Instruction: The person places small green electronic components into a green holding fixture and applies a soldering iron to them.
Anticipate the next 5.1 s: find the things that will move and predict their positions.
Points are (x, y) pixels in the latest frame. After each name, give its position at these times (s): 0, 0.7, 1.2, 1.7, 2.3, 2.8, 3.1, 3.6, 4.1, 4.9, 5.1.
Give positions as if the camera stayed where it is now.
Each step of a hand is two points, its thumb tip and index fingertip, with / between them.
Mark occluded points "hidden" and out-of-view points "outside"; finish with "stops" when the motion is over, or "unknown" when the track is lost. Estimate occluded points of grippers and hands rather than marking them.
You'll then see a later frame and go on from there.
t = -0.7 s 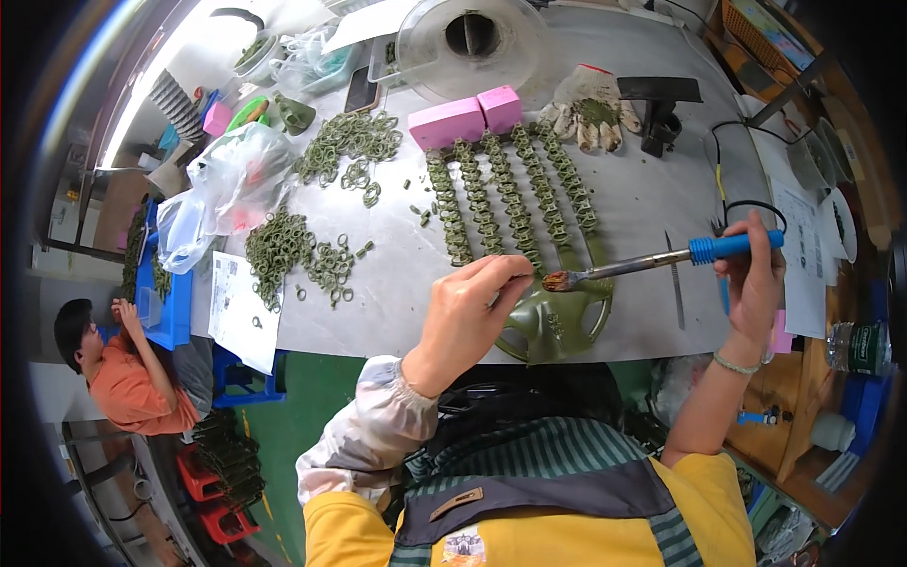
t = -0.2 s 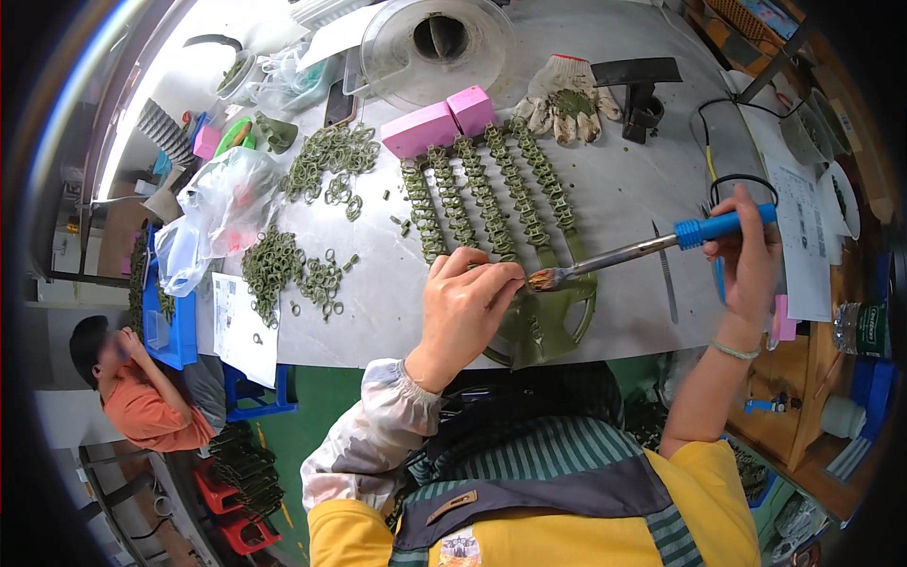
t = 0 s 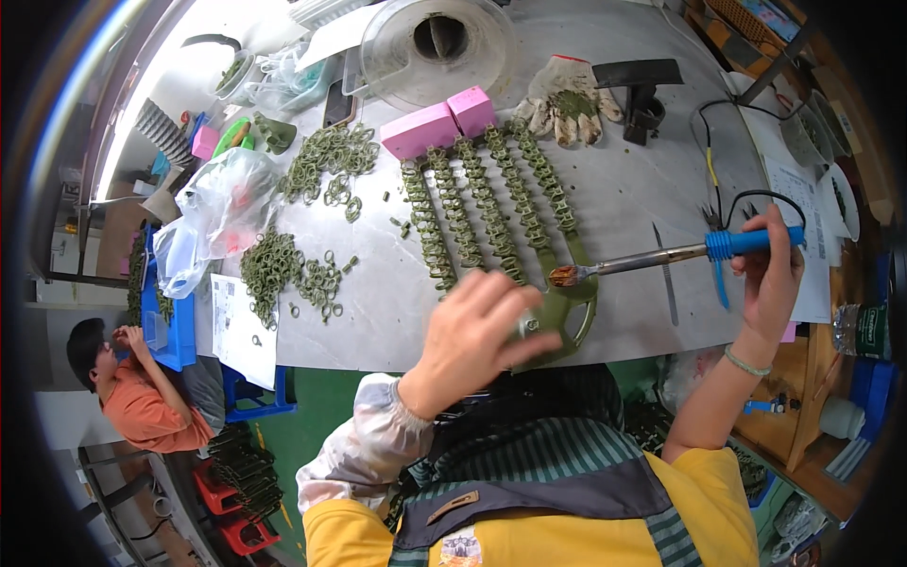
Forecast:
soldering iron with blue handle: (680, 254) (690, 271) (682, 260) (662, 247) (682, 271) (681, 262) (670, 253) (688, 266) (685, 273) (673, 253) (698, 264)
small green plastic ring: hidden hidden hidden hidden hidden (323, 321) (323, 321) (323, 321) (327, 298) hidden hidden
left hand: (545, 340)/(535, 301) (336, 254)/(325, 248) (453, 261)/(457, 244) (540, 263)/(543, 251) (339, 312)/(342, 299) (479, 283)/(484, 269) (546, 273)/(551, 261) (469, 254)/(468, 236) (339, 304)/(332, 295) (545, 284)/(547, 274) (533, 276)/(533, 259)
right hand: (775, 211)/(755, 228) (796, 244)/(779, 247) (782, 228)/(760, 242) (750, 212)/(730, 224) (780, 240)/(765, 243) (778, 228)/(756, 240) (757, 213)/(736, 230) (785, 233)/(768, 233) (785, 236)/(765, 245) (761, 211)/(743, 220) (792, 235)/(778, 227)

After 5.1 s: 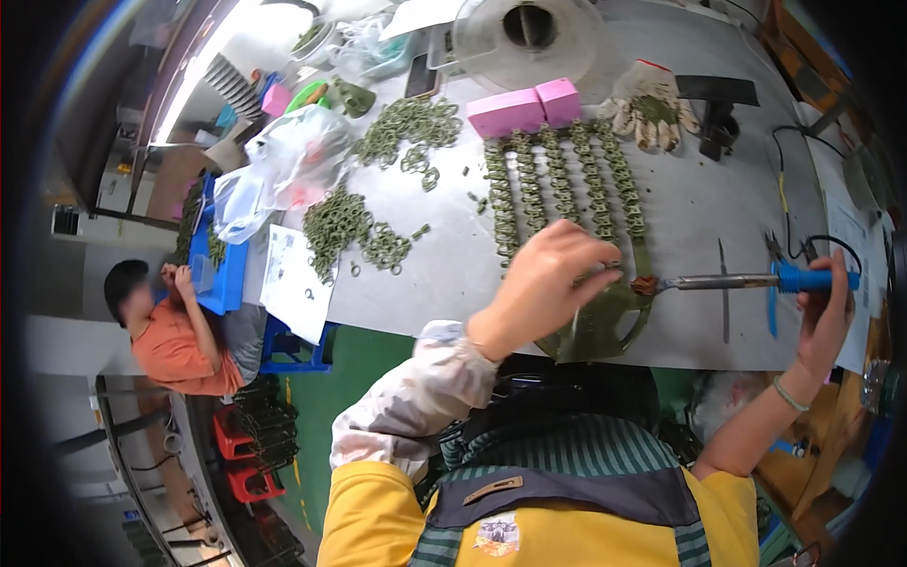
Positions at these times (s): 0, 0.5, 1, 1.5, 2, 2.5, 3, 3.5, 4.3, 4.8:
soldering iron with blue handle: (748, 281) (752, 285) (754, 273) (741, 251) (756, 278) (759, 283) (756, 275) (746, 264) (758, 290) (751, 277)
small green plastic ring: hidden hidden hidden hidden hidden (404, 235) (621, 263) hidden hidden hidden
small green plastic ring: hidden hidden hidden hidden hidden (411, 252) (411, 252) (411, 252) (409, 248) (651, 273)
left hand: (596, 268)/(599, 251) (396, 271)/(397, 258) (551, 251)/(548, 236) (636, 245)/(640, 235) (462, 199)/(462, 186) (401, 238)/(402, 227) (611, 264)/(620, 250) (637, 257)/(640, 250) (409, 253)/(411, 245) (636, 272)/(642, 259)
right hand: (836, 265)/(825, 255) (840, 273)/(826, 271) (843, 262)/(824, 269) (818, 235)/(799, 242) (840, 271)/(829, 264) (846, 277)/(831, 276) (840, 262)/(821, 268) (825, 245)/(806, 253) (845, 277)/(828, 282) (834, 261)/(815, 269)

